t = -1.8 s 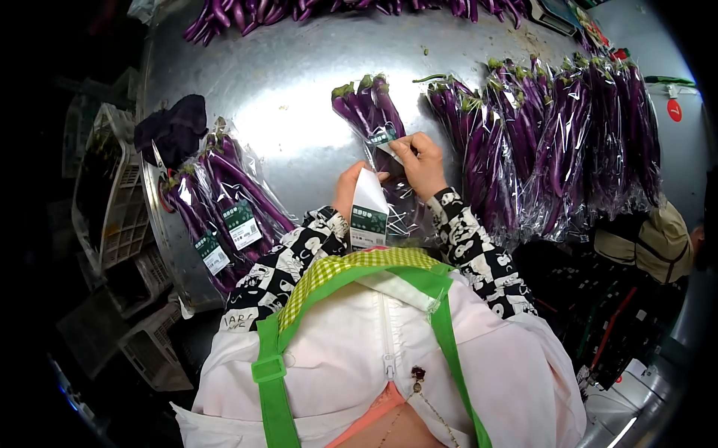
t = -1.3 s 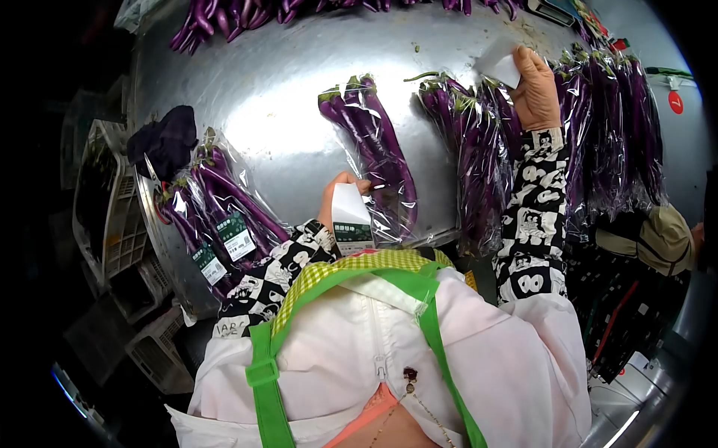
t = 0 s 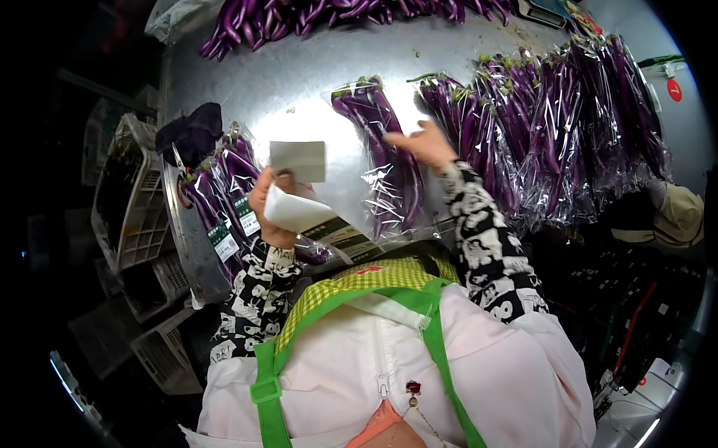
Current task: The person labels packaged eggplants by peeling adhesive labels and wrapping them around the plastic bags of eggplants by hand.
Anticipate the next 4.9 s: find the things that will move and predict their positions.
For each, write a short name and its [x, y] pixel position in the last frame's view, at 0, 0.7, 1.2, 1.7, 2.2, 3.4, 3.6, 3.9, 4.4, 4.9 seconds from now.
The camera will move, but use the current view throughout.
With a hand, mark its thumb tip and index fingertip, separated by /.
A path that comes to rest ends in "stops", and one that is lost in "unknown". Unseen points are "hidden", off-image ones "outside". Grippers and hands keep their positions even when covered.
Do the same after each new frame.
clear bag of eggplants: [385, 151] [449, 81] [461, 69] [460, 64] [482, 20] outside outside outside outside [443, 5]
white backing strip of labels: [314, 221] [347, 156] [450, 75] [458, 66] [401, 81] [367, 140] [368, 137] [368, 133] [362, 146] [361, 147]
green and white label: [297, 161] [385, 127] [478, 68] [493, 70] [399, 49] [341, 104] [342, 102] [345, 99] [339, 110] [340, 110]
left hand: [290, 174]/[294, 173] [417, 102]/[417, 59] [474, 55]/[453, 5] [481, 58]/[470, 23] [394, 38]/[393, 43] [345, 96]/[336, 109] [347, 94]/[337, 108] [348, 92]/[341, 104] [339, 107]/[336, 116] [339, 108]/[336, 117]
right hand: [387, 138]/[422, 127] [477, 98]/[462, 81] [479, 70]/[465, 68] [480, 70]/[464, 62] [502, 6]/[493, 9] outside outside outside outside outside

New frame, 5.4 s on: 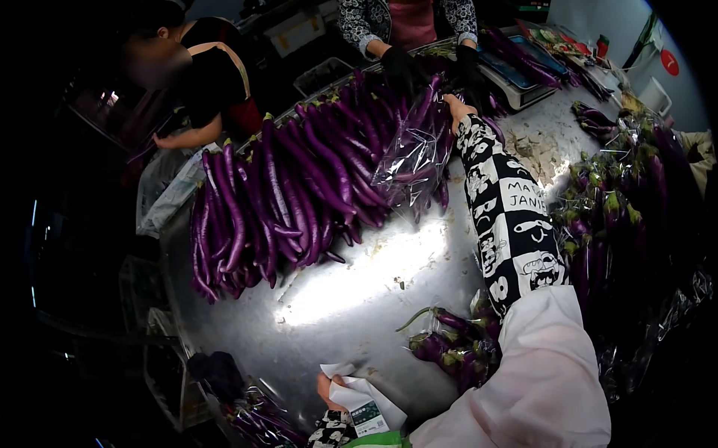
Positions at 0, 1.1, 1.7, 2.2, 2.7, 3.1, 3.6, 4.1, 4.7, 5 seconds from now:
clear bag of eggplants: hidden [487, 409] [472, 386] [374, 435] outside outside outside [358, 442] [354, 443] [323, 433]
white backing strip of labels: [366, 405] outside outside outside outside outside outside outside outside outside
green and white label: [337, 368] [304, 441] outside outside outside outside [357, 427] [364, 414] [365, 427] [331, 419]
left hand: [335, 372]/[337, 375] [299, 447]/[313, 441] outside outside outside outside outside outside outside outside
right hand: [442, 99]/[451, 110] [494, 417]/[513, 401] [474, 409]/[489, 389] outside/[390, 423] outside outside [360, 422]/[372, 417] [364, 415]/[391, 408] [370, 439]/[367, 412] [346, 429]/[332, 403]

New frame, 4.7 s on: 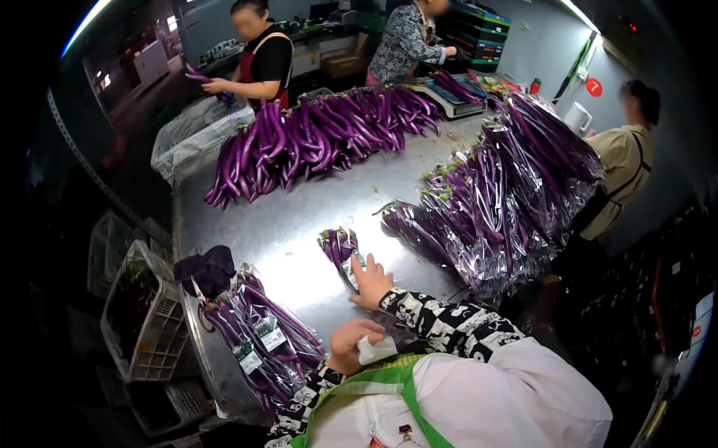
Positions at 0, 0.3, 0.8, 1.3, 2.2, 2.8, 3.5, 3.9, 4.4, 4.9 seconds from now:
clear bag of eggplants: [350, 263] [319, 271] [299, 307] stops
clear bag of eggplants: hidden hidden [488, 210] [465, 215] [358, 274] [358, 274] [358, 274] [358, 274] [357, 276] [316, 292]
white backing strip of labels: [377, 348] [389, 352] [375, 325] [386, 341] [356, 310] [373, 326] [376, 325] [383, 332] [376, 347] [354, 357]
green and white label: [355, 270] [323, 273] [294, 301] stops
green and white label: hidden hidden hidden hidden [357, 323] [366, 321] [362, 313] [366, 285] [356, 278] [313, 294]
left hand: [386, 341]/[379, 337] [397, 337]/[391, 323] [375, 301]/[378, 293] [379, 326]/[400, 313] [341, 277]/[341, 267] [378, 312]/[375, 300] [378, 312]/[376, 306] [376, 336]/[372, 335] [377, 345]/[369, 342] [342, 356]/[343, 352]
right hand: [355, 300]/[356, 256] [332, 298]/[325, 257] [430, 217]/[467, 192] [456, 212]/[460, 205] [370, 320]/[368, 299] [379, 310]/[375, 304] [378, 309]/[374, 302] [382, 275]/[382, 273] [359, 271]/[374, 258] [314, 285]/[332, 269]

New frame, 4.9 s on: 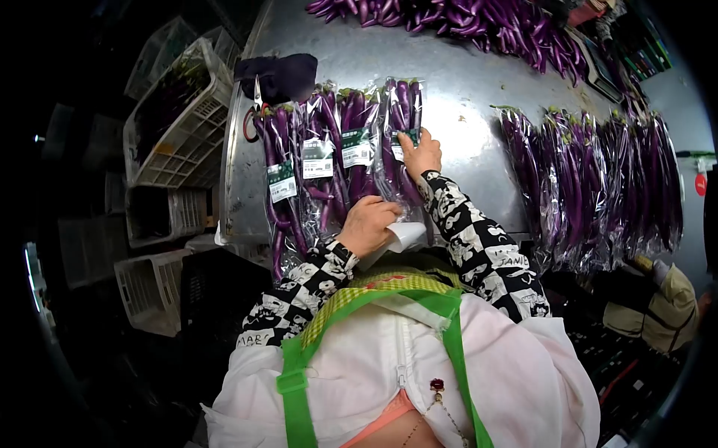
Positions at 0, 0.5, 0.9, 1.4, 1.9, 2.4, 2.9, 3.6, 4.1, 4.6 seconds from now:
clear bag of eggplants: [404, 143] [422, 151] stops
clear bag of eggplants: hidden hidden [680, 196] [673, 191] [562, 171] [512, 151] [460, 162] stops
white backing strip of labels: [404, 235] [475, 244] [498, 247] [508, 246] [511, 263] [483, 258] [482, 242] [481, 225] [483, 231] [457, 248]
green and white label: [405, 144] [424, 150] stops
green and white label: hidden hidden hidden hidden hidden hidden hidden [506, 236] [507, 232] [475, 179]
left hand: [391, 227]/[396, 224] [465, 239]/[468, 230] [496, 231]/[520, 226] [508, 240]/[525, 225] [515, 263]/[526, 251] [490, 261]/[493, 245] [490, 242]/[492, 227] [462, 210]/[463, 181] [487, 221]/[483, 212] [421, 254]/[415, 248]
right hand: [399, 136]/[424, 130] [463, 161]/[479, 155] [669, 188]/[690, 192] [670, 208]/[679, 203] [563, 192]/[570, 191] [522, 179]/[533, 156] [480, 196]/[486, 188] [495, 218]/[497, 195] [491, 221]/[491, 209] [464, 158]/[461, 159]

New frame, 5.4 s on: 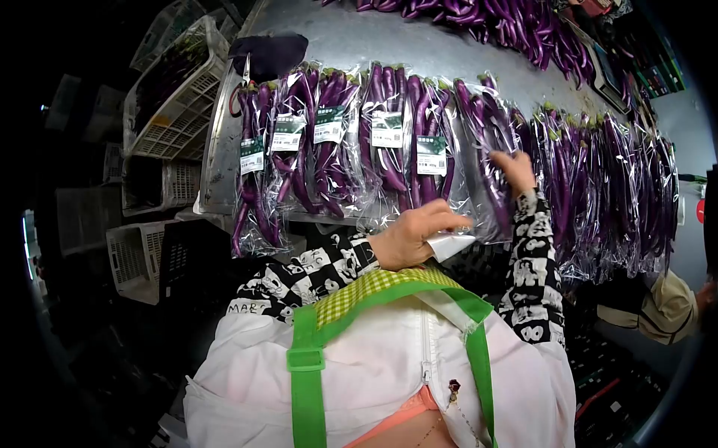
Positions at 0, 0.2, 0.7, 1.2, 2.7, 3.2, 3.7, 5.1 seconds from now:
clear bag of eggplants: [491, 151] [490, 138] [414, 137] [414, 137] [433, 136] stops
clear bag of eggplants: hidden hidden hidden hidden hidden [577, 188] [565, 182] [465, 161]
white backing strip of labels: [450, 244] [444, 282] [425, 205] [437, 214] [435, 258] [490, 236] [430, 215] [493, 282]
green and white label: hidden hidden [432, 207] [439, 212] [416, 141] [384, 130] stops
left hand: [457, 243]/[459, 229] [444, 285]/[448, 273] [426, 183]/[426, 181] [437, 188]/[439, 156] [433, 256]/[431, 247] [475, 226]/[490, 218] [420, 190]/[422, 184] [501, 289]/[512, 280]
right hand: [493, 152]/[498, 156] [495, 131]/[493, 138] [450, 161]/[456, 153] [443, 201]/[444, 182] [412, 136]/[425, 113] [533, 183]/[570, 174] [559, 178]/[569, 183] [465, 177]/[471, 178]

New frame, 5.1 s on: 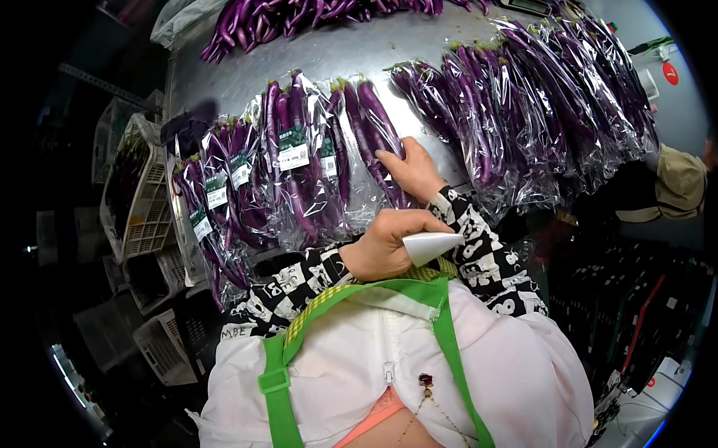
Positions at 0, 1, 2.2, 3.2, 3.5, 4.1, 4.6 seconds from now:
white backing strip of labels: [430, 246] [391, 195] [387, 227] [399, 246] [378, 194] [385, 185] [392, 197]
green and white label: hidden [399, 202] [389, 138] [390, 132] stops
left hand: [442, 250]/[450, 236] [380, 173]/[362, 137] [379, 220]/[374, 212] [405, 252]/[416, 227] [375, 181]/[377, 181] [375, 166]/[358, 137] [388, 182]/[386, 190]
right hand: [381, 154]/[395, 151] [399, 184]/[398, 159] [395, 127]/[429, 94] [360, 190]/[369, 155] [429, 138]/[437, 130] [392, 173]/[388, 152] [393, 174]/[392, 165]

